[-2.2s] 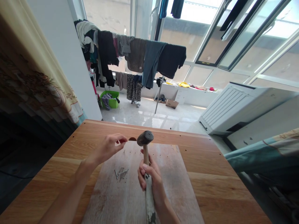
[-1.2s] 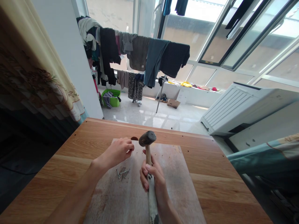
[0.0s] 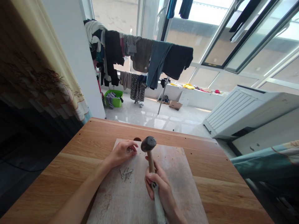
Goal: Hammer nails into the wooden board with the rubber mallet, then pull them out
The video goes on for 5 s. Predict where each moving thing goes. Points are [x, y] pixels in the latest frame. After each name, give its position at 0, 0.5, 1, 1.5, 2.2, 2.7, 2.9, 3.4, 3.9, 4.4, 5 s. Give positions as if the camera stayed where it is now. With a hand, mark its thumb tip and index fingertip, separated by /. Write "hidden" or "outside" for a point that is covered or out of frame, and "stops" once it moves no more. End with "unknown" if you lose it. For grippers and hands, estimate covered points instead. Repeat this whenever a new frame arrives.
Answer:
rubber mallet with worn white handle: [152, 172] [152, 173] [148, 175] [148, 175] [155, 173] [157, 172] [156, 171] [160, 171] stops
steel nail: hidden hidden hidden hidden hidden [132, 170] [133, 169] [140, 145] [143, 144] [141, 150] [141, 152]
left hand: [136, 152]/[138, 149] [136, 152]/[138, 146] [135, 152]/[139, 147] [135, 152]/[138, 149] [129, 151]/[127, 147] [128, 172]/[130, 173] [127, 170]/[129, 174] [139, 146]/[139, 148] [142, 143]/[145, 144] [140, 149]/[142, 150] [140, 151]/[142, 152]
right hand: [148, 171]/[145, 159] [147, 172]/[143, 160] [143, 170]/[139, 161] [142, 172]/[139, 162] [150, 167]/[147, 157] [153, 165]/[151, 154] [153, 165]/[150, 154] [156, 163]/[154, 155] [157, 163]/[157, 152] stops

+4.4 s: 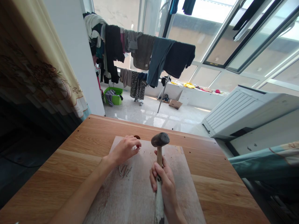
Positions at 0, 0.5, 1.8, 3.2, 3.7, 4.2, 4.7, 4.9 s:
rubber mallet with worn white handle: [159, 169] [159, 169] [154, 169] [155, 169] [155, 170] [158, 170] [165, 172] [166, 172]
steel nail: hidden hidden hidden hidden hidden [143, 161] [146, 151] [146, 149]
left hand: [138, 147]/[141, 148] [139, 149]/[141, 150] [140, 151]/[140, 152] [130, 153]/[127, 154] [129, 171]/[136, 167] [138, 165]/[145, 165] [143, 152]/[148, 154] [143, 149]/[148, 151]
right hand: [156, 161]/[156, 149] [156, 161]/[156, 150] [153, 162]/[148, 156] [153, 162]/[149, 154] [153, 162]/[150, 155] [157, 161]/[153, 154] [160, 161]/[158, 163] [164, 161]/[160, 158]

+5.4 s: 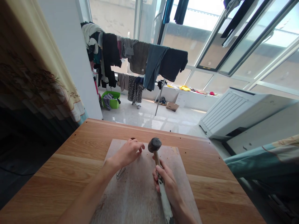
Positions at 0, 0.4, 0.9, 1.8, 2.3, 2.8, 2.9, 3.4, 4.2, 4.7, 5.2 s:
rubber mallet with worn white handle: [159, 172] [159, 172] [156, 173] stops
right hand: [156, 164]/[152, 159] [156, 165]/[151, 159] [154, 168]/[148, 161] [151, 170]/[145, 163] [153, 171]/[147, 162] [152, 170]/[146, 162] [153, 170]/[147, 161] [151, 170]/[146, 161] [154, 169]/[148, 159] stops

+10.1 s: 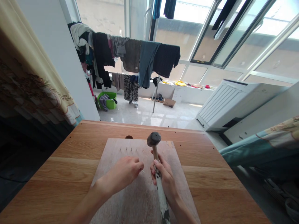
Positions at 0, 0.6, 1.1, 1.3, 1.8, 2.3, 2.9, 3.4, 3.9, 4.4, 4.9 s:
rubber mallet with worn white handle: [157, 167] [158, 166] [161, 163] [161, 163] [160, 163] [160, 163] [161, 163] [158, 166] [157, 167] [156, 167] [154, 168]
steel nail: [142, 169] [145, 154] [147, 151] [146, 145] [144, 144] [144, 146] stops
left hand: [137, 168]/[139, 174] [143, 154]/[145, 158] [143, 152]/[147, 155] [143, 145]/[147, 148] [143, 143]/[146, 144] [143, 146]/[145, 149] [142, 148]/[145, 148] [142, 148]/[148, 143] stops
right hand: [155, 158]/[150, 151] [157, 156]/[151, 150] [159, 154]/[154, 148] [159, 154]/[154, 149] [159, 154]/[154, 148] [158, 154]/[154, 149] [159, 154]/[154, 150] [155, 159]/[150, 154] [154, 161]/[149, 155] [153, 163]/[148, 155] [152, 164]/[147, 156]

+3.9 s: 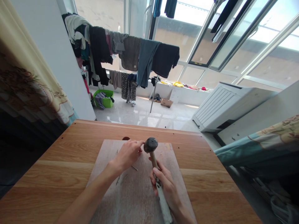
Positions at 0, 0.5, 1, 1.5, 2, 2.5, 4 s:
rubber mallet with worn white handle: [156, 172] [154, 173] [153, 174] [153, 173] [157, 173] [161, 172] [165, 174]
steel nail: [135, 168] [135, 168] [135, 168] [135, 168] [135, 168] hidden [149, 150]
left hand: [139, 152]/[145, 146] [139, 151]/[144, 148] [139, 151]/[145, 146] [139, 151]/[145, 147] [139, 153]/[145, 143] [133, 168]/[136, 170] [146, 152]/[150, 152]
right hand: [153, 166]/[148, 159] [153, 168]/[147, 158] [151, 169]/[145, 160] [151, 169]/[145, 161] [155, 166]/[150, 158] [159, 164]/[154, 156] [163, 162]/[157, 155]

